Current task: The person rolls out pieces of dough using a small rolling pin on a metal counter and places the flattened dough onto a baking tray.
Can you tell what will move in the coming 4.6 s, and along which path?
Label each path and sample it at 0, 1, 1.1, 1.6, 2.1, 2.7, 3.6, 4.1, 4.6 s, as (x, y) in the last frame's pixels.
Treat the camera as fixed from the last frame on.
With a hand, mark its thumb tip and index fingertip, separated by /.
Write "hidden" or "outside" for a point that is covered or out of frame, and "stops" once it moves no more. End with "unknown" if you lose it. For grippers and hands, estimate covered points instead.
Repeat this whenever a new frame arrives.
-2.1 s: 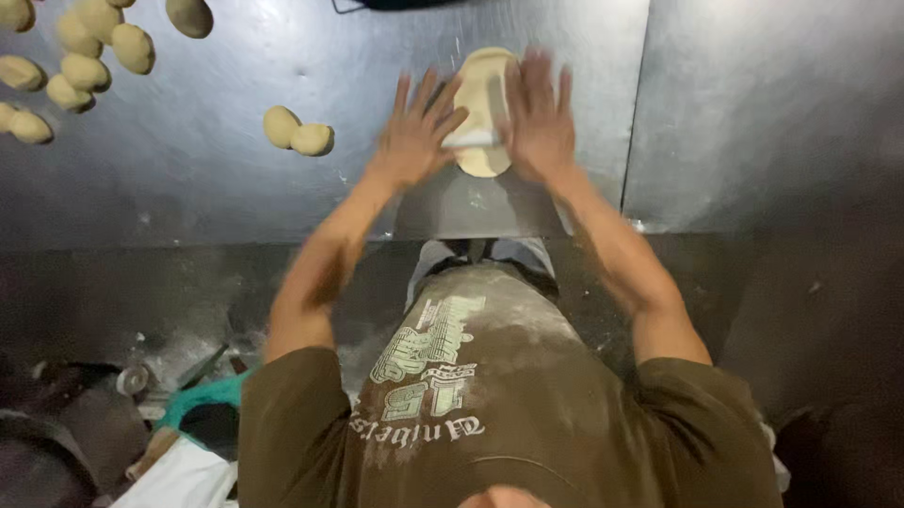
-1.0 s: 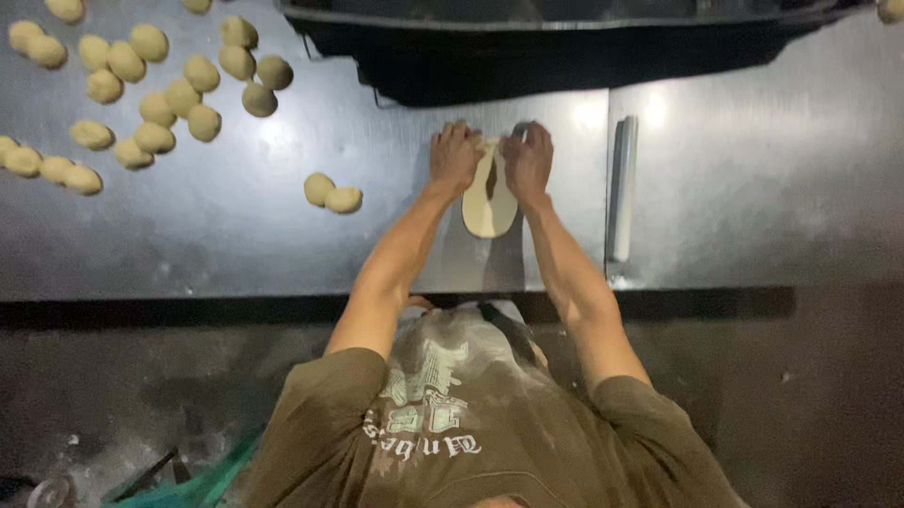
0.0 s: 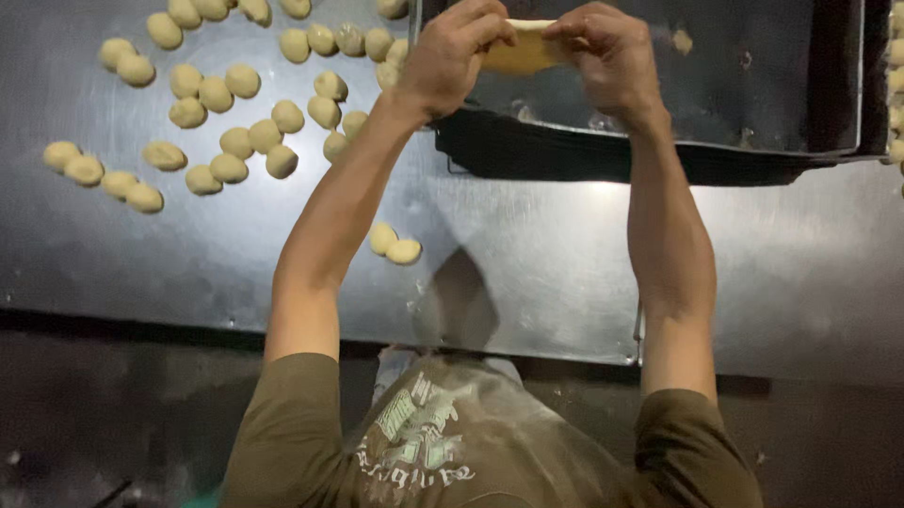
small white rolling pin: (640, 322) (640, 322) (640, 322) (640, 322) (640, 322) (640, 322) (472, 187) (473, 211) (465, 206)
flattened oval dough: (523, 47) (543, 96) (543, 96) (543, 96) hidden hidden hidden hidden hidden
pale dough piece: (404, 251) (404, 251) (440, 270) (484, 274) (481, 244) (479, 219) (485, 225) stops
pale dough ball: (383, 238) (383, 238) (423, 257) (324, 217) stops
left hand: (492, 44)/(509, 37) (409, 218)/(429, 197) (413, 264)/(434, 236) (482, 279)/(490, 255) (451, 256)/(457, 231) (452, 257)/(462, 221) (463, 233)/(463, 195) (468, 267)/(464, 224) (471, 253)/(461, 219)
right hand: (567, 45)/(547, 35) (462, 270)/(466, 234) (435, 288)/(442, 251) (481, 277)/(490, 245) (473, 249)/(464, 229) (536, 229)/(535, 207) (505, 225)/(508, 192) (509, 233)/(520, 202) (504, 231)/(524, 202)

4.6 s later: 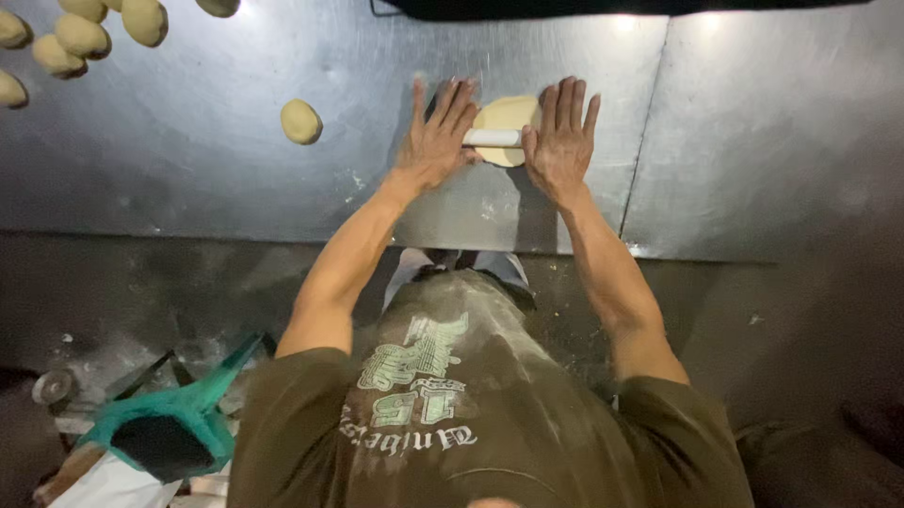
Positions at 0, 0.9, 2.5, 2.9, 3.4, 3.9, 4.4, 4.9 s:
small white rolling pin: (492, 138) (489, 171) (485, 65) (485, 170) (500, 124) (498, 88) (509, 182) (671, 118)
left hand: (485, 155)/(473, 109) (467, 170)/(457, 137) (472, 88)/(464, 60) (468, 188)/(471, 147) (460, 127)/(481, 99) (490, 106)/(480, 65) (474, 243)/(488, 209) (496, 83)/(495, 54)
right hand: (527, 125)/(557, 85) (517, 171)/(538, 130) (525, 24)/(536, 4) (532, 175)/(533, 145) (533, 138)/(538, 109) (536, 71)/(558, 33) (548, 203)/(549, 188) (599, 113)/(616, 96)

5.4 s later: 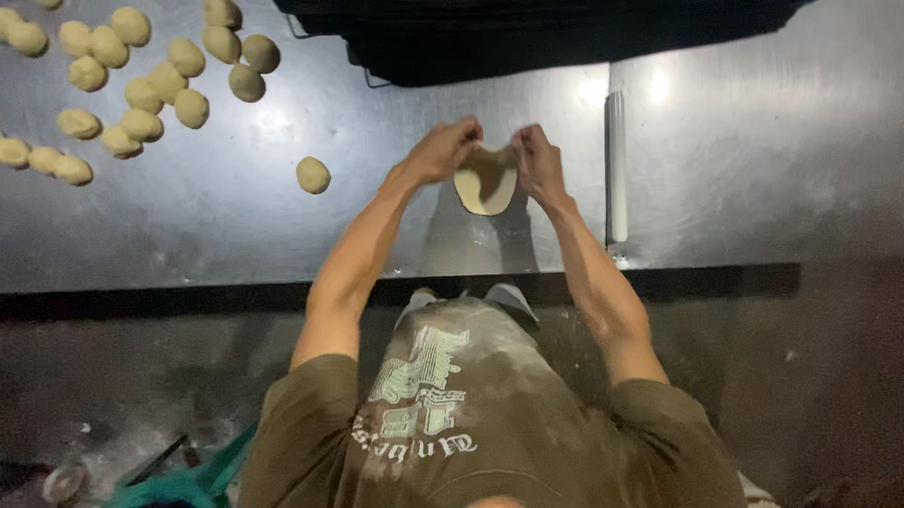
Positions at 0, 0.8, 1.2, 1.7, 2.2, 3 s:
pale dough piece: (486, 179) (409, 14) outside (280, 45) (280, 45) hidden
pale dough ball: (312, 175) (312, 175) (312, 175) (312, 175) (381, 179) (490, 186)
left hand: (476, 147)/(477, 147) (419, 6)/outside outside (235, 104)/(233, 87) (348, 188)/(344, 171) (475, 202)/(484, 177)
right hand: (517, 142)/(519, 140) (526, 2)/outside outside (479, 142)/(471, 128) (361, 176)/(334, 149) (514, 200)/(503, 186)

